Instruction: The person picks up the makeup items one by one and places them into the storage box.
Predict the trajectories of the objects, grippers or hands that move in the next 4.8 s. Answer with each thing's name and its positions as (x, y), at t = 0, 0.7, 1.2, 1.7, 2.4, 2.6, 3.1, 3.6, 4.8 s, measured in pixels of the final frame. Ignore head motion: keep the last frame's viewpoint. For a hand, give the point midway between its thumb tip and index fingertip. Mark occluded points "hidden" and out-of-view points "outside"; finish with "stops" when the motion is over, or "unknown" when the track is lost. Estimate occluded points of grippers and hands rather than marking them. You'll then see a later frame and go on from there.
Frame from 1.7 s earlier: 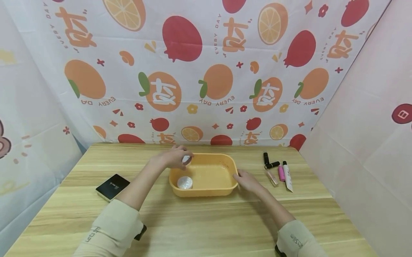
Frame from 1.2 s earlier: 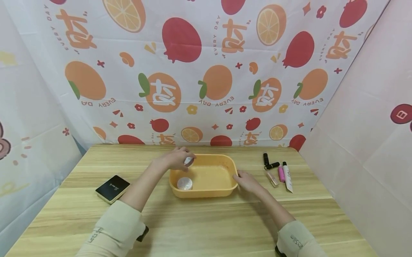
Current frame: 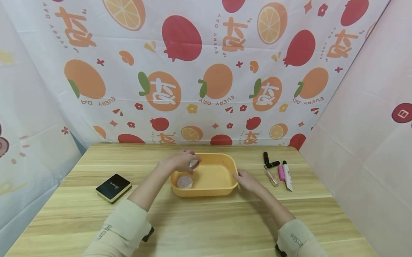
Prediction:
round clear blush compact: (192, 163) (195, 165) (196, 167) (198, 167) (200, 169) (200, 170) (202, 171) (204, 170) (200, 176)
left hand: (186, 169) (188, 171) (189, 172) (191, 171) (194, 174) (194, 175) (195, 176) (198, 174) (197, 172)

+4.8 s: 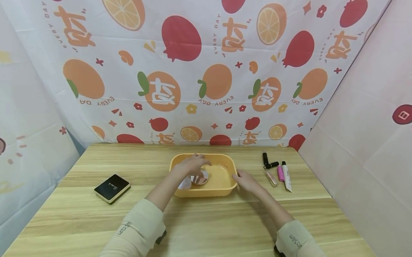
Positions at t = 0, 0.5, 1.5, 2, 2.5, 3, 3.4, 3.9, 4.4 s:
left hand: (196, 173) (195, 173) (191, 167) (185, 167) (178, 164) (170, 163) (165, 161) (152, 164) (139, 167)

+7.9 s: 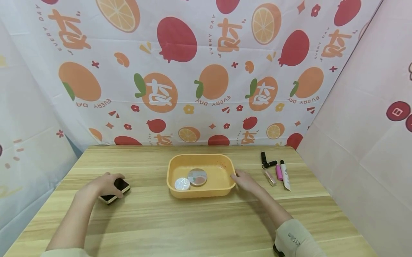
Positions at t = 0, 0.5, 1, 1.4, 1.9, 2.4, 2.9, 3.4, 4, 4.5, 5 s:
black square compact with gold trim: hidden (118, 188) (120, 188) (122, 188) (124, 187) (126, 184) (127, 184) (130, 183) (133, 180) stops

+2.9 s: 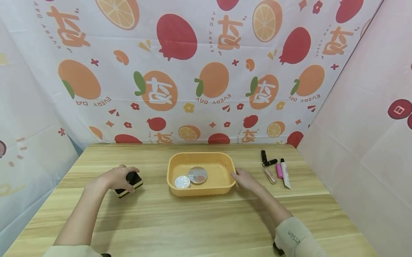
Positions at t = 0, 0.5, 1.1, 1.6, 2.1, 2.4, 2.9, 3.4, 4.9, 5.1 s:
black square compact with gold trim: (127, 183) (129, 181) (133, 179) (135, 178) (135, 178) (136, 177) (138, 176) (141, 175) (150, 174) (151, 175)
left hand: (124, 182) (127, 181) (130, 179) (132, 178) (132, 178) (134, 178) (136, 177) (139, 176) (149, 177) (150, 177)

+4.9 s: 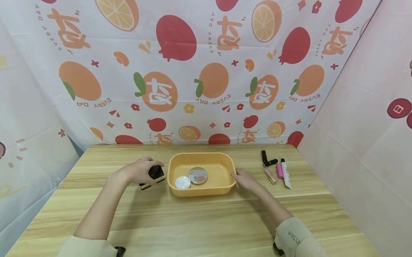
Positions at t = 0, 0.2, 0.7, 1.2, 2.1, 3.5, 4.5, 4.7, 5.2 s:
black square compact with gold trim: (150, 175) (151, 175) (153, 174) (155, 175) (156, 170) (162, 169) (166, 166) (168, 166) (171, 167)
left hand: (149, 177) (150, 178) (153, 176) (155, 177) (155, 171) (160, 171) (165, 169) (166, 168) (169, 170)

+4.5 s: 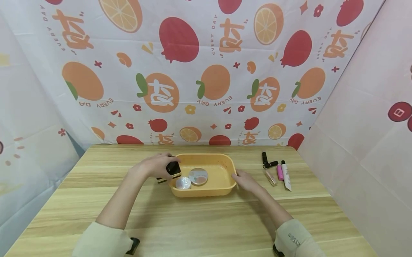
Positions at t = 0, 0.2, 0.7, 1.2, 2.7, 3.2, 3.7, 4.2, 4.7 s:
black square compact with gold trim: (167, 169) (169, 169) (172, 170) (174, 169) (183, 168) (186, 168) (187, 169) (189, 169) (193, 170)
left hand: (166, 172) (167, 171) (170, 173) (172, 172) (182, 171) (184, 171) (185, 172) (187, 172) (190, 173)

